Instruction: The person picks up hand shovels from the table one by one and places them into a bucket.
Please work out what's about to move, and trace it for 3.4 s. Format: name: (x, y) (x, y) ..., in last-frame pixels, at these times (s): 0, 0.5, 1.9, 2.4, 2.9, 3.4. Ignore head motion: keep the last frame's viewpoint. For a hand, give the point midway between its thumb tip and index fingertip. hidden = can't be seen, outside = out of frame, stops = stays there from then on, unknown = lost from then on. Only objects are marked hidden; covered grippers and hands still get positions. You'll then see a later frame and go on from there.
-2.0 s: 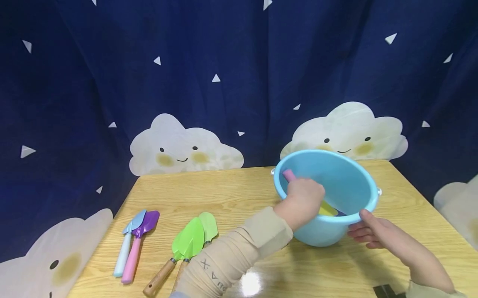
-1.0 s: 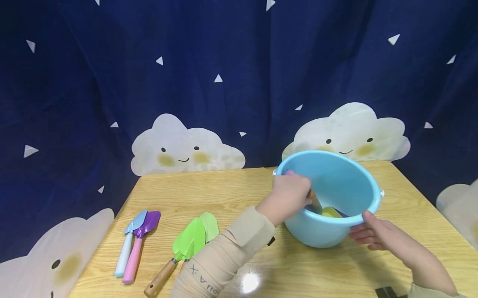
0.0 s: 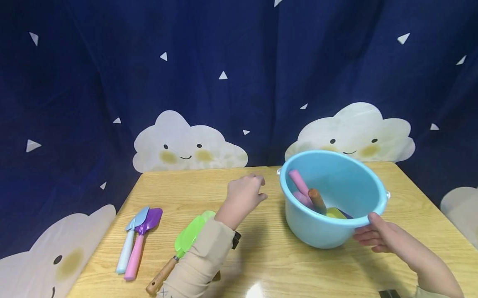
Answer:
left hand: (266, 191) (243, 195) (197, 212) (180, 220) (167, 228) (155, 231)

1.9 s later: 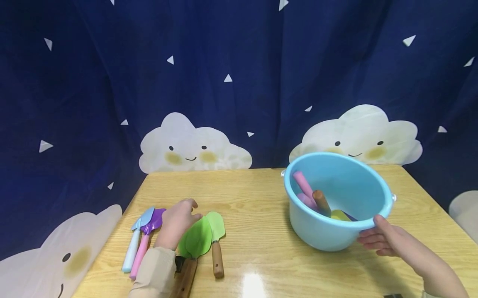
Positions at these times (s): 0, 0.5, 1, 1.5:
left hand: (201, 212) (184, 221) (172, 228) (160, 231)

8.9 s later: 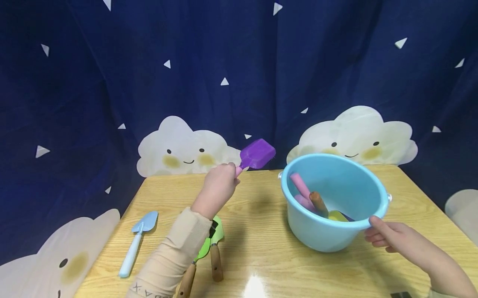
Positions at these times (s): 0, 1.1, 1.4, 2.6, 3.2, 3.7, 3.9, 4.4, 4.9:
purple shovel with pink handle: (240, 169) (304, 190) (316, 194) hidden (321, 207) stops

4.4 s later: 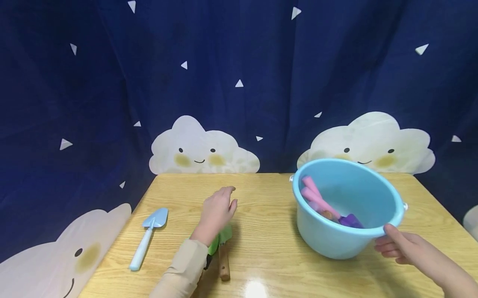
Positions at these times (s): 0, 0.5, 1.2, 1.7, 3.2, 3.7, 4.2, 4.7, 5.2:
light blue shovel: (149, 233) (149, 233) (149, 233) (149, 233) hidden hidden (162, 229) (178, 206) (200, 189)
left hand: (237, 194) (214, 202) (187, 212) (166, 224) unknown

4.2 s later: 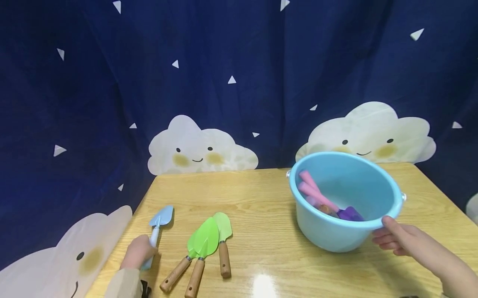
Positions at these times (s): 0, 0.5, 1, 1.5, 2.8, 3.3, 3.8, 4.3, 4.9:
light blue shovel: (155, 232) (169, 209) (188, 191) (211, 179) (258, 163) (275, 165) (295, 170) (316, 186) (329, 196)
left hand: (156, 249) (167, 226) (185, 206) (206, 195) (248, 178) (262, 178) (280, 182) (301, 189) (319, 200)

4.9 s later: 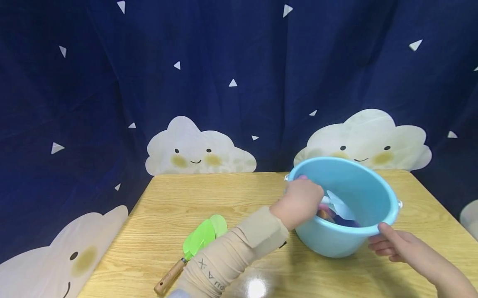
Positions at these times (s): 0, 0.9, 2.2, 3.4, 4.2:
light blue shovel: (326, 200) (339, 206) (322, 196) stops
left hand: (316, 205) (331, 209) (283, 194) (230, 214) (211, 235)

